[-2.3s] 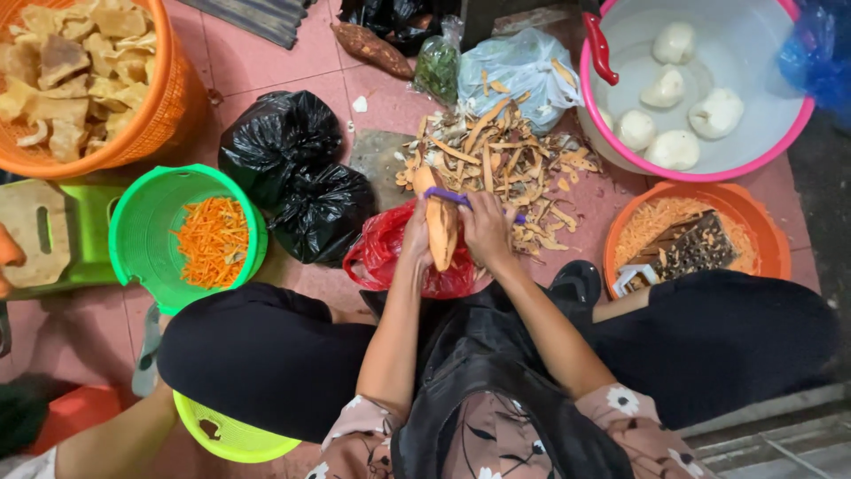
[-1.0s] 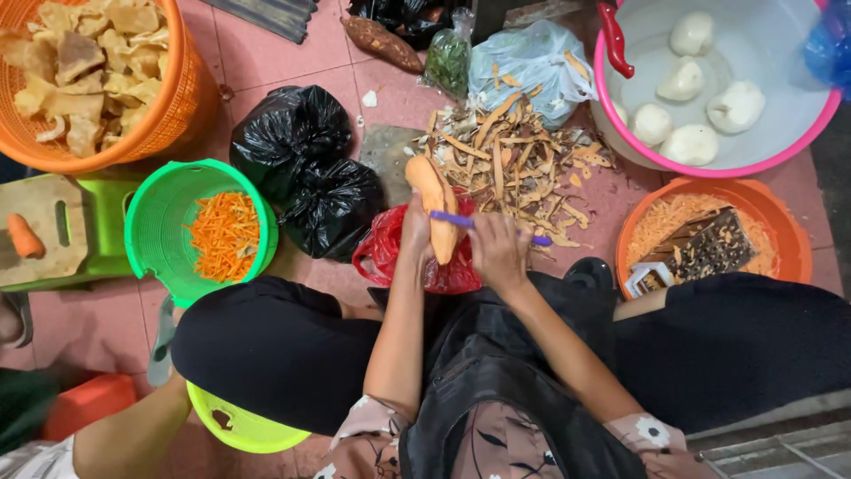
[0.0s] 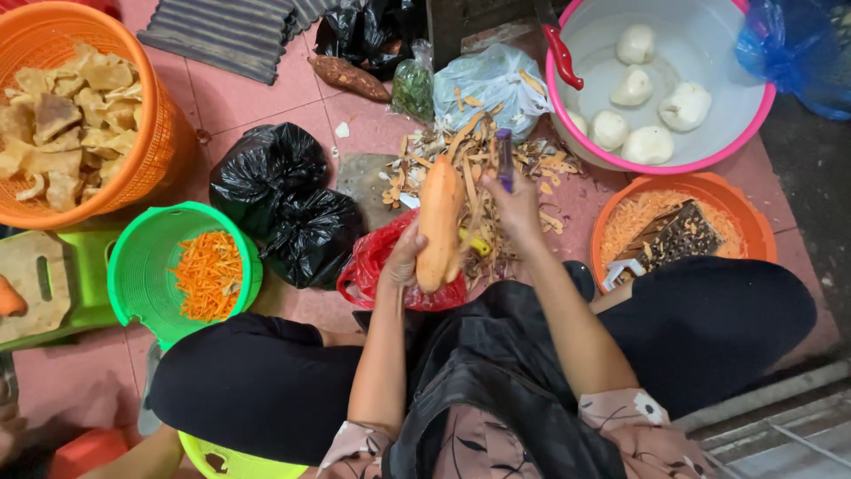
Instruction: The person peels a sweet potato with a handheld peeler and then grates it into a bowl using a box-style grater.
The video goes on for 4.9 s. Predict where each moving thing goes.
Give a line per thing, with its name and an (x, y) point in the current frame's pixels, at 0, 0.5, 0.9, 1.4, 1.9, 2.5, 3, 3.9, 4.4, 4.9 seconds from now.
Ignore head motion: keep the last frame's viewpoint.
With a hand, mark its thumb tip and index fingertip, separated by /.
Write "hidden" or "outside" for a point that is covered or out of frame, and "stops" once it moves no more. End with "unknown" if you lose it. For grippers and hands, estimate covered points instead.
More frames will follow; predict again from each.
peeled orange sweet potato: (439, 224) (433, 223) (436, 224) (429, 214) (429, 229) (412, 217) (378, 215) (367, 215) (354, 222) (354, 218)
purple peeler: (505, 160) (463, 198) (495, 177) (527, 171) (460, 206) (484, 203) (463, 227) (446, 216) (439, 211) (475, 196)
left hand: (424, 238)/(442, 206) (413, 212)/(444, 214) (424, 232)/(440, 205) (407, 207)/(440, 205) (407, 207)/(435, 205) (388, 202)/(417, 195) (346, 211)/(388, 197) (346, 222)/(363, 199) (305, 232)/(344, 202) (302, 227)/(345, 200)
right hand: (481, 181)/(491, 182) (455, 196)/(459, 185) (491, 181)/(492, 171) (513, 176)/(522, 171) (450, 209)/(451, 199) (478, 206)/(484, 196) (464, 241)/(467, 229) (451, 233)/(462, 228) (443, 227)/(447, 213) (472, 202)/(483, 190)

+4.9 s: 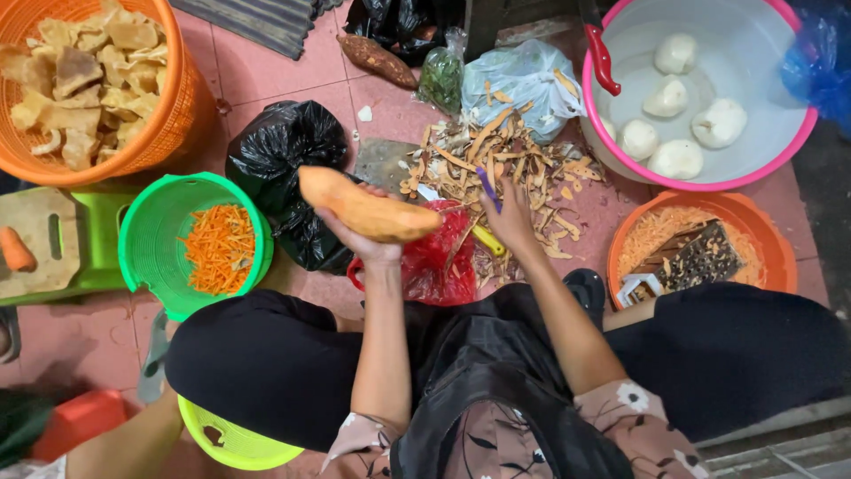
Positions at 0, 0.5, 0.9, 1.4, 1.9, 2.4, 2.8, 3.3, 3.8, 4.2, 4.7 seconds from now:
peeled orange sweet potato: (367, 209) (603, 205) outside outside (685, 307) (706, 287) (741, 269) (718, 280) (709, 287) (719, 276) (711, 286)
purple peeler: (489, 190) (479, 205) stops
metal box grater with white handle: (683, 261) (683, 261) (683, 261) (655, 276) (651, 268) (659, 270) (662, 279) (655, 275) stops
left hand: (315, 216)/(359, 191) (585, 198)/(597, 159) (651, 285)/(658, 280) (607, 328)/(610, 321) (613, 322)/(614, 313) (601, 322)/(606, 317) (615, 326)/(617, 321) (608, 321)/(608, 319) (604, 323)/(610, 315) (600, 326)/(604, 320) (602, 326)/(604, 319)
right hand: (486, 196)/(498, 184) (614, 256)/(599, 210) outside outside (666, 319)/(709, 309) (676, 299)/(714, 293) (713, 284)/(752, 279) (698, 287)/(736, 281) (685, 295)/(723, 290) (700, 286)/(734, 284) (708, 280)/(741, 278)

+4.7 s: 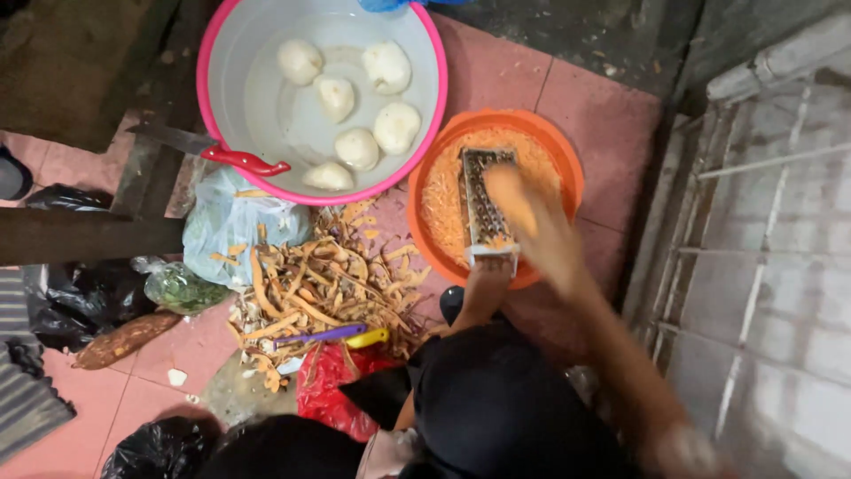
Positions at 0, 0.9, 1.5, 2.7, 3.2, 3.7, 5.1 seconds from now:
peeled orange sweet potato: (511, 198) (499, 196) (495, 266) (483, 165) (487, 161) (483, 135) (509, 221)
metal box grater with white handle: (489, 204) (479, 210) (480, 208) (475, 211) (476, 220) (480, 198) (484, 207)
left hand: (504, 274)/(500, 266) (496, 279)/(494, 270) (502, 286)/(501, 273) (498, 280)/(491, 271) (499, 285)/(495, 267) (506, 294)/(504, 282) (503, 276)/(498, 267)
right hand: (504, 199)/(519, 168) (498, 217)/(515, 187) (497, 299)/(501, 276) (482, 182)/(499, 157) (488, 184)/(507, 161) (486, 157)/(503, 129) (508, 246)/(528, 209)

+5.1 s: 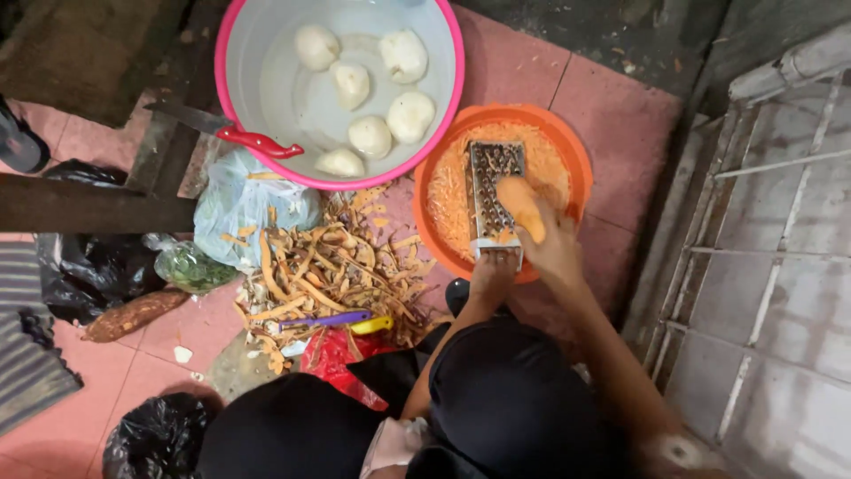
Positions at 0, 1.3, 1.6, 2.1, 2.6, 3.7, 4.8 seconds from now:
peeled orange sweet potato: (521, 208) (523, 244) (512, 202) (528, 224) (520, 243) (505, 251) (505, 183)
metal box grater with white handle: (496, 194) (493, 200) (490, 199) (508, 203) (495, 203) (487, 196) (490, 211)
left hand: (512, 264)/(507, 254) (512, 277)/(506, 261) (512, 271)/(509, 256) (516, 277)/(515, 265) (513, 277)/(509, 267) (510, 277)/(509, 257) (512, 277)/(506, 274)
right hand: (519, 232)/(541, 196) (513, 281)/(512, 250) (514, 222)/(528, 189) (525, 210)/(540, 181) (519, 272)/(536, 227) (498, 269)/(513, 238) (505, 202)/(526, 171)

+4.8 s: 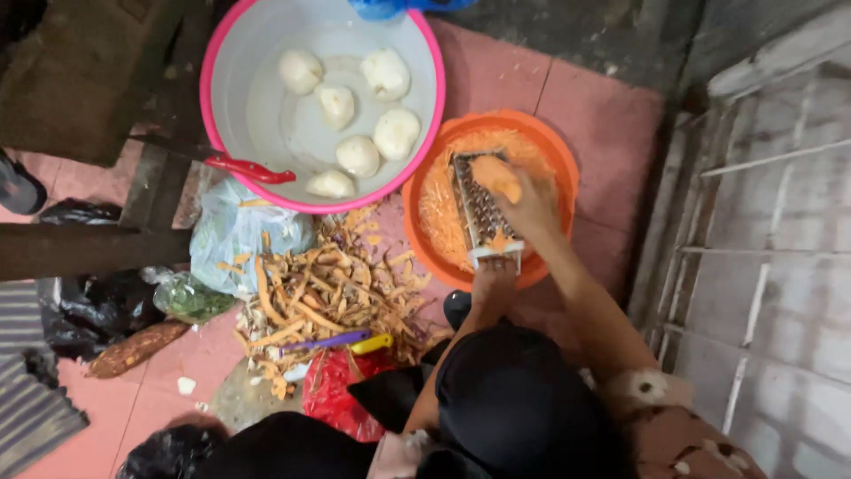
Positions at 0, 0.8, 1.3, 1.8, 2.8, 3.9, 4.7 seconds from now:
peeled orange sweet potato: (497, 178) (515, 260) (498, 247) (592, 160) (514, 271) (511, 269) (499, 202)
metal box grater with white handle: (487, 206) (486, 193) (483, 189) (482, 173) (492, 201) (495, 201) (493, 209)
left hand: (513, 271)/(508, 267) (509, 276)/(504, 255) (511, 279)/(511, 263) (526, 214)/(505, 193) (531, 294)/(515, 275) (516, 289)/(512, 288) (517, 274)/(513, 262)
right hand: (499, 196)/(517, 165) (510, 287)/(512, 257) (501, 272)/(514, 236) (614, 172)/(624, 148) (518, 293)/(528, 257) (514, 299)/(516, 268) (507, 218)/(515, 180)

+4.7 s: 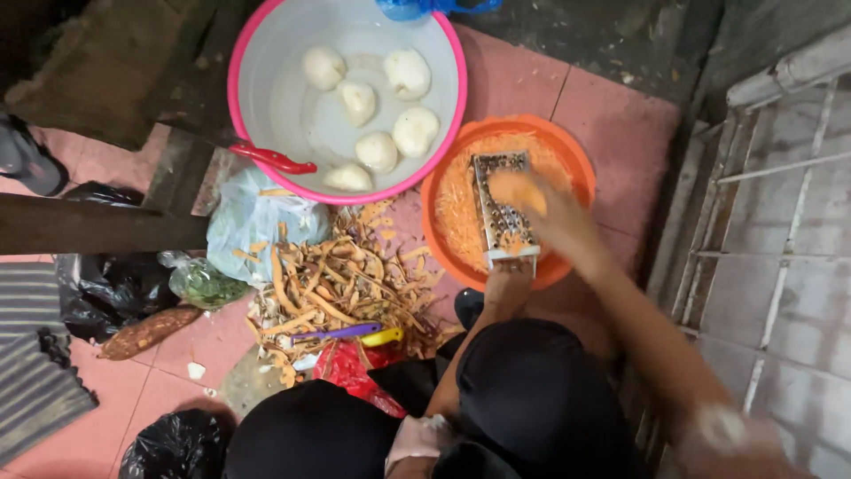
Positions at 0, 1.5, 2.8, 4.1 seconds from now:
peeled orange sweet potato: (517, 192) (622, 206) (520, 218) (521, 242)
left hand: (524, 271)/(521, 260) (512, 207)/(490, 207) (525, 287)/(520, 273) (526, 296)/(520, 275)
right hand: (524, 207)/(533, 172) (676, 225)/(612, 211) (519, 233)/(535, 209) (515, 273)/(521, 239)

